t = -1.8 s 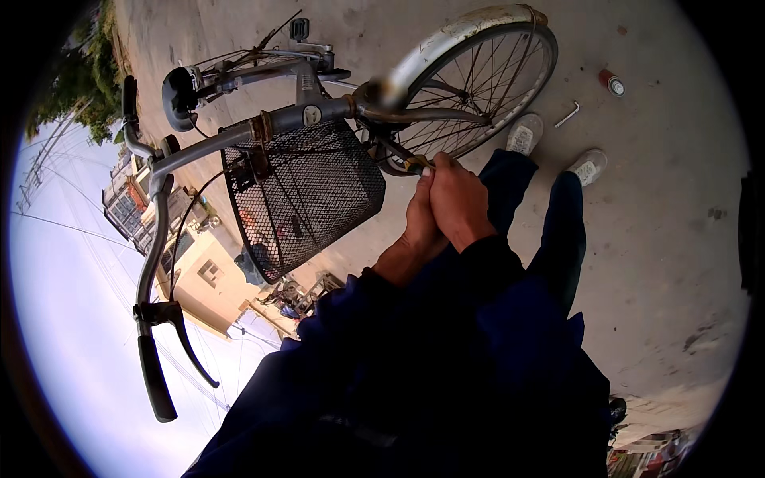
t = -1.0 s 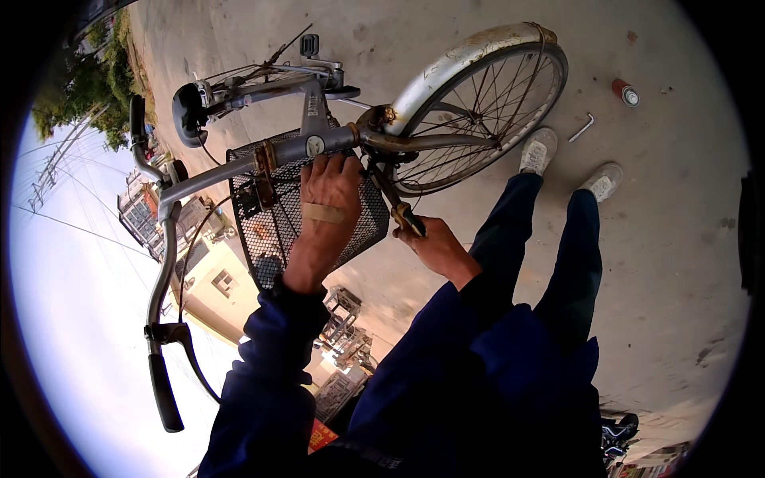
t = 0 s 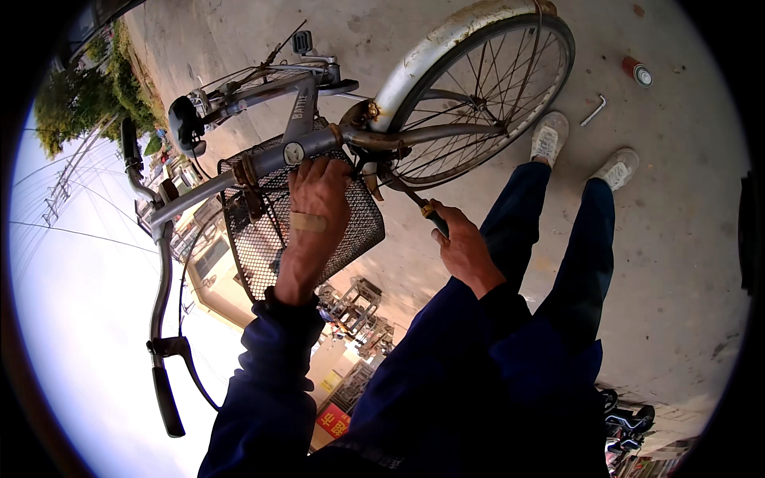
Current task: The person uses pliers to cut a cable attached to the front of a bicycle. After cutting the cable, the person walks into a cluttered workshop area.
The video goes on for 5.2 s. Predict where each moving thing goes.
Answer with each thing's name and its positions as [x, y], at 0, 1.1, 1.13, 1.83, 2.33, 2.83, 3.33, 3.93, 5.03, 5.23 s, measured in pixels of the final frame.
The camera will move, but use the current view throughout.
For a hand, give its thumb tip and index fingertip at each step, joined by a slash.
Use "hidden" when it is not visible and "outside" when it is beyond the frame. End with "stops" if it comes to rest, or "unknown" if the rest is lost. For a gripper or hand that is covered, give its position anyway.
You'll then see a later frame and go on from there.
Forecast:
yellow-green handled pliers: [427, 209] [424, 204] [425, 204] [432, 222] [450, 206] [429, 206] [456, 212] [447, 199] [439, 221] [483, 191]
left hand: [343, 176]/[345, 173] [344, 177]/[346, 172] [344, 177]/[346, 172] [344, 172]/[346, 171] [341, 178]/[341, 179] [318, 180]/[320, 177] [327, 178]/[326, 177] [326, 178]/[328, 177] [321, 186]/[322, 185] [312, 183]/[317, 181]
right hand: [437, 233]/[433, 206] [425, 222]/[434, 205] [426, 222]/[437, 206] [442, 243]/[455, 222] [465, 221]/[470, 203] [458, 225]/[459, 206] [478, 225]/[478, 206] [473, 216]/[470, 195] [457, 225]/[456, 209] [504, 202]/[509, 195]

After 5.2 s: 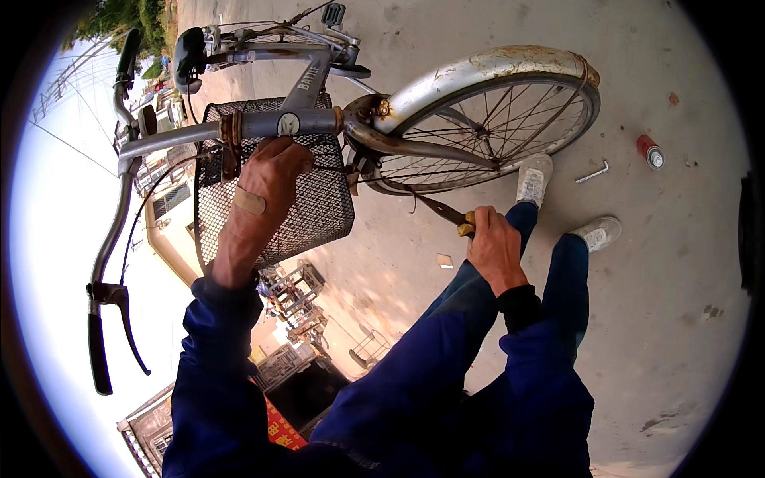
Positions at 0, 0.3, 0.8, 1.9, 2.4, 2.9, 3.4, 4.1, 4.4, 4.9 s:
yellow-green handled pliers: [460, 221] [532, 274] [445, 239] [408, 209] [430, 219] [446, 217] [457, 210] [603, 314] [660, 379] [644, 431]
black brake cable: [192, 111] [192, 111] [192, 111] [192, 111] [192, 111] [192, 111] [183, 89] [114, 272] [119, 291] [127, 300]
left hand: [296, 163]/[301, 162] [300, 164]/[300, 163] [313, 170]/[313, 170] [313, 171]/[318, 168] [332, 176]/[333, 167] [234, 245]/[225, 225] [173, 107]/[200, 87] [116, 275]/[114, 254] [117, 301]/[115, 283] [128, 307]/[123, 303]
right hand: [477, 238]/[484, 233] [528, 292]/[539, 280] [445, 258]/[452, 245] [411, 230]/[419, 221] [434, 241]/[439, 226] [452, 236]/[459, 222] [460, 231]/[471, 217] [590, 329]/[590, 330] [645, 387]/[645, 388] [630, 435]/[629, 433]

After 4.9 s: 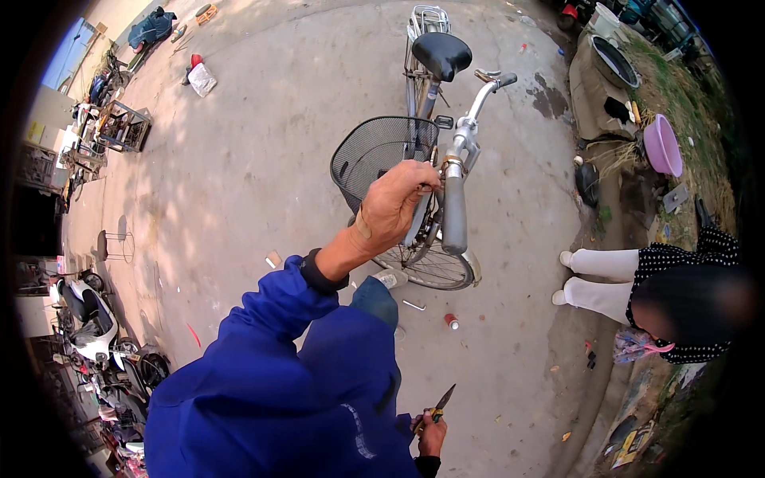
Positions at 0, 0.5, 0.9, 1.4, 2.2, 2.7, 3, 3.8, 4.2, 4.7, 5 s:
yellow-green handled pliers: [436, 411] [449, 394] [449, 396] [444, 369] [429, 333] [429, 331] [419, 337] [444, 361] [442, 367] [449, 362] [451, 362]
black brake cable: [430, 183] [389, 184] [373, 124] [433, 268] [444, 278] [446, 278] [441, 271] [457, 257] [455, 248] [455, 265] [462, 281]
left hand: [426, 184]/[433, 183] [380, 179]/[392, 182] [342, 121]/[353, 124] [417, 281]/[432, 277] [429, 276]/[448, 274] [432, 282]/[451, 278] [429, 264]/[436, 248] [461, 248]/[470, 251] [463, 240]/[471, 246] [462, 272]/[470, 277] [471, 302]/[473, 304]
right hand: [428, 412]/[426, 412] [441, 397]/[437, 393] [440, 398]/[435, 393] [429, 382]/[425, 366] [416, 351]/[399, 333] [418, 346]/[399, 344] [403, 349]/[392, 350] [436, 368]/[420, 372] [444, 371]/[426, 378] [452, 375]/[434, 381] [454, 375]/[434, 380]

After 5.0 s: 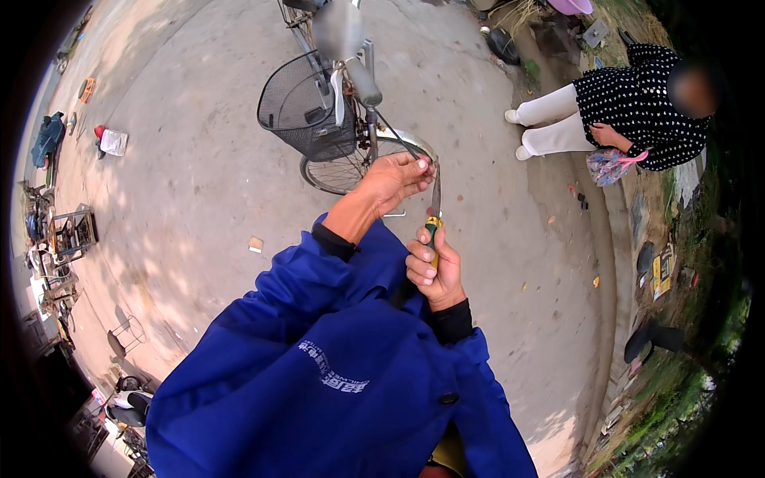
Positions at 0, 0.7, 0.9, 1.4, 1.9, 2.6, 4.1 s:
yellow-green handled pliers: [434, 216] [420, 207] [417, 204] [369, 219] [383, 225] [333, 172] [334, 155]
black brake cable: [403, 142] [401, 132] [395, 130] [344, 129] [350, 66] stops
left hand: [424, 160]/[427, 163] [420, 150]/[420, 157] [409, 144]/[413, 149] [341, 118]/[349, 121] [340, 137]/[347, 139] [348, 142]/[360, 136] [351, 143]/[354, 141]
right hand: [443, 228]/[428, 239] [420, 217]/[394, 216] [417, 216]/[398, 220] [363, 235]/[354, 245] [380, 242]/[380, 237] [330, 180]/[327, 177] [330, 158]/[329, 161]

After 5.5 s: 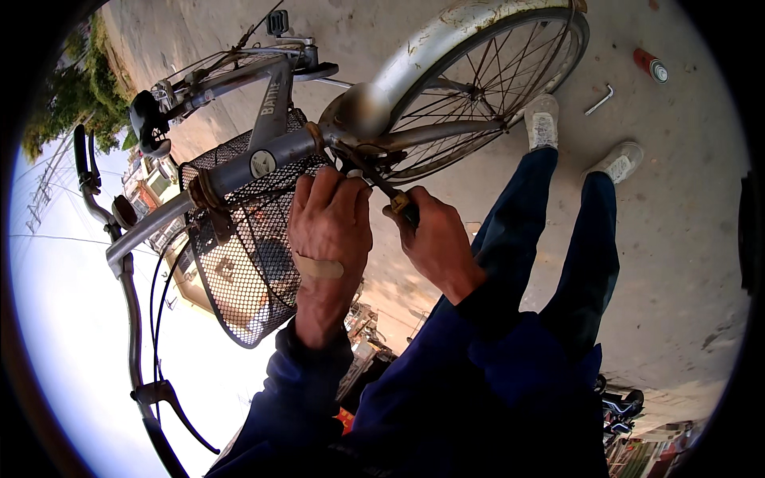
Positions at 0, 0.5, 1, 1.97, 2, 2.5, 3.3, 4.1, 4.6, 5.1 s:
yellow-green handled pliers: [396, 197] [393, 199] [392, 201] [396, 200] [396, 198] [394, 200] [394, 211] [401, 226] [407, 214] [400, 207]
left hand: [360, 193]/[358, 188] [360, 197]/[359, 193] [358, 197]/[360, 192] [359, 198]/[360, 191] [358, 197]/[359, 191] [358, 197]/[360, 191] [356, 198]/[357, 191] [299, 198]/[296, 180] stops
right hand: [393, 219]/[402, 208] [393, 221]/[400, 205] [394, 223]/[402, 210] [395, 223]/[399, 200] [397, 219]/[401, 196] [398, 223]/[401, 216] [388, 223]/[402, 215] [389, 246]/[400, 257] [405, 255]/[417, 208] [410, 232]/[418, 196]

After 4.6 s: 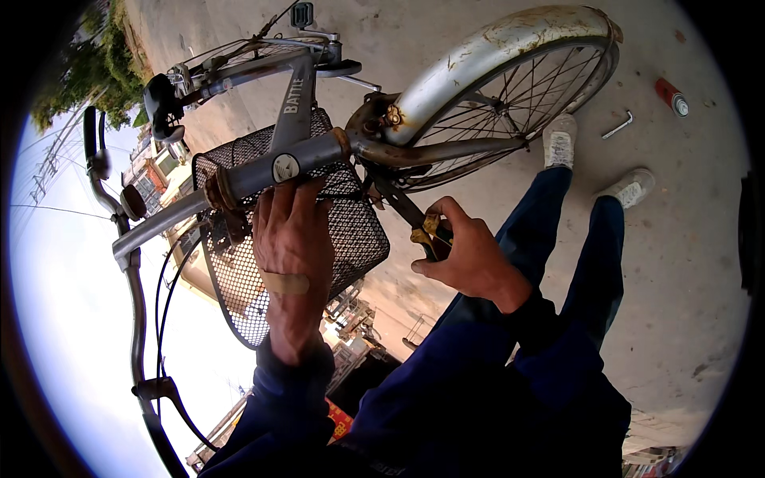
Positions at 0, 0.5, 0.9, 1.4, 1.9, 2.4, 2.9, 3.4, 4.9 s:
yellow-green handled pliers: [423, 227] [416, 220] [407, 227] [406, 229] [416, 223] [410, 231] [422, 207] [410, 221] [615, 161]
left hand: [318, 201]/[317, 183] [317, 200]/[315, 188] [315, 200]/[310, 197] [316, 199]/[312, 197] [313, 200]/[312, 197] [314, 200]/[313, 198] [313, 199]/[313, 198] [319, 206]/[319, 201] [466, 284]/[471, 268]
right hand: [417, 268]/[433, 222] [424, 244]/[436, 211] [397, 248]/[396, 253] [414, 236]/[402, 263] [408, 258]/[424, 234] [413, 276]/[406, 249] [432, 234]/[445, 197] [412, 254]/[418, 227] [609, 185]/[608, 185]

